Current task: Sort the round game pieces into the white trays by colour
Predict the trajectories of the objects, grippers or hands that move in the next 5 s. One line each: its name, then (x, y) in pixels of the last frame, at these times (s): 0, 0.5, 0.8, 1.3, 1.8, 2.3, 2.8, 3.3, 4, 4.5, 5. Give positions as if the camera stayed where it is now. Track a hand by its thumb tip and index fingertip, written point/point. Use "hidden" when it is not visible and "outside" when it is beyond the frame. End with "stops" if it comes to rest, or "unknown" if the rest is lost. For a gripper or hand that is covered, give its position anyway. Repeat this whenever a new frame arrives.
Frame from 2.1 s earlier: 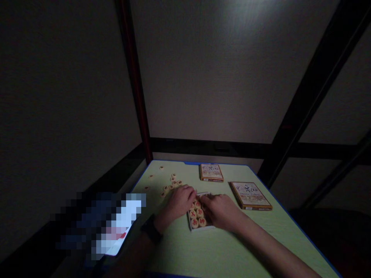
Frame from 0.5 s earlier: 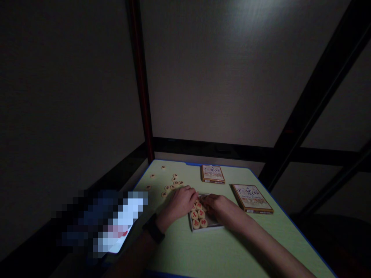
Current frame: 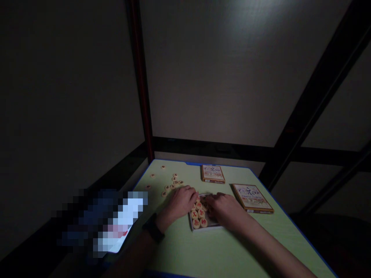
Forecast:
round wooden game piece: (163, 168) (163, 168) (163, 168) (163, 168) (163, 168) (163, 168) (163, 168) (163, 168) (189, 183) (216, 201) (213, 204)
round wooden game piece: (181, 183) (181, 183) (181, 183) (181, 183) (178, 179) (207, 190) (211, 203) (211, 205) stops
left hand: (197, 193)/(195, 199) (196, 193)/(196, 199) (196, 193)/(196, 199) (179, 178)/(181, 183) (172, 190)/(173, 186) (165, 189)/(169, 186) (170, 186)/(169, 186) (172, 187)/(171, 187) (163, 167)/(165, 167) (217, 203)/(217, 201) (211, 205)/(212, 205)
right hand: (214, 210)/(209, 205) (212, 205)/(208, 203) (207, 207)/(203, 204) (211, 206)/(207, 203) (183, 184)/(178, 183) (210, 193)/(202, 192) (214, 209)/(211, 204) (214, 207)/(210, 205) (220, 194)/(215, 196) (225, 189)/(220, 188) (223, 190)/(218, 190)

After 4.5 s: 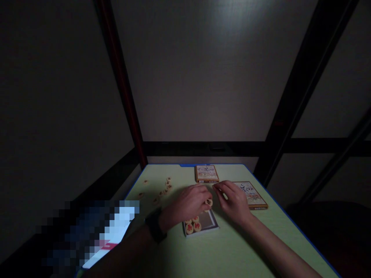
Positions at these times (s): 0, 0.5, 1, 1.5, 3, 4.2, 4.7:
round wooden game piece: (209, 202) (207, 206) (199, 210) (199, 210) (199, 210) (199, 210) hidden
left hand: (210, 205)/(210, 202) (205, 207)/(206, 207) (173, 181)/(175, 178) (139, 197)/(143, 194) (164, 183)/(162, 187) (166, 185)/(169, 184) (198, 199)/(200, 200)
right hand: (217, 189)/(212, 189) (215, 191)/(211, 191) (214, 193)/(209, 193) (212, 195)/(209, 195) (211, 196)/(208, 197) (211, 196)/(207, 197) (213, 194)/(209, 195)

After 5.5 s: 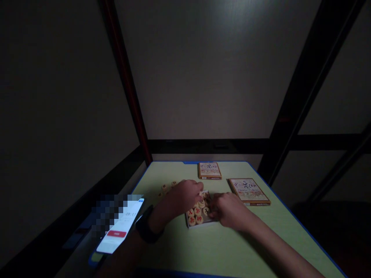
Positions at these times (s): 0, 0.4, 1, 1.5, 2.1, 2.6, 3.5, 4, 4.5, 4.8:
round wooden game piece: hidden hidden (164, 188) hidden hidden (166, 186) hidden hidden (204, 198) (211, 207)
left hand: (199, 196)/(199, 196) (198, 195)/(201, 192) (203, 208)/(207, 201) (177, 193)/(174, 197) (162, 201)/(165, 191) (163, 189)/(166, 190) (212, 208)/(214, 207) (202, 199)/(201, 196) (201, 198)/(205, 199) (210, 206)/(211, 208)
right hand: (215, 213)/(216, 215) (210, 213)/(211, 214) (203, 204)/(213, 211) (208, 208)/(210, 213) (210, 207)/(210, 212) (211, 196)/(211, 201) (215, 188)/(216, 195) (216, 202)/(215, 206) (216, 212)/(213, 209) (222, 192)/(217, 195)

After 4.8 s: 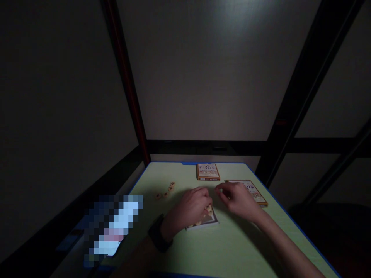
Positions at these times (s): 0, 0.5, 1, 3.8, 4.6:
round wooden game piece: (173, 185) (173, 185) (173, 185) (172, 186) (201, 210)
left hand: (208, 207)/(210, 209) (210, 211)/(210, 209) (162, 198)/(166, 194) (169, 202)/(173, 206) (186, 192)/(191, 190)
right hand: (220, 193)/(215, 196) (219, 188)/(213, 187) (208, 189)/(202, 188) (179, 195)/(175, 194) (210, 218)/(197, 215)

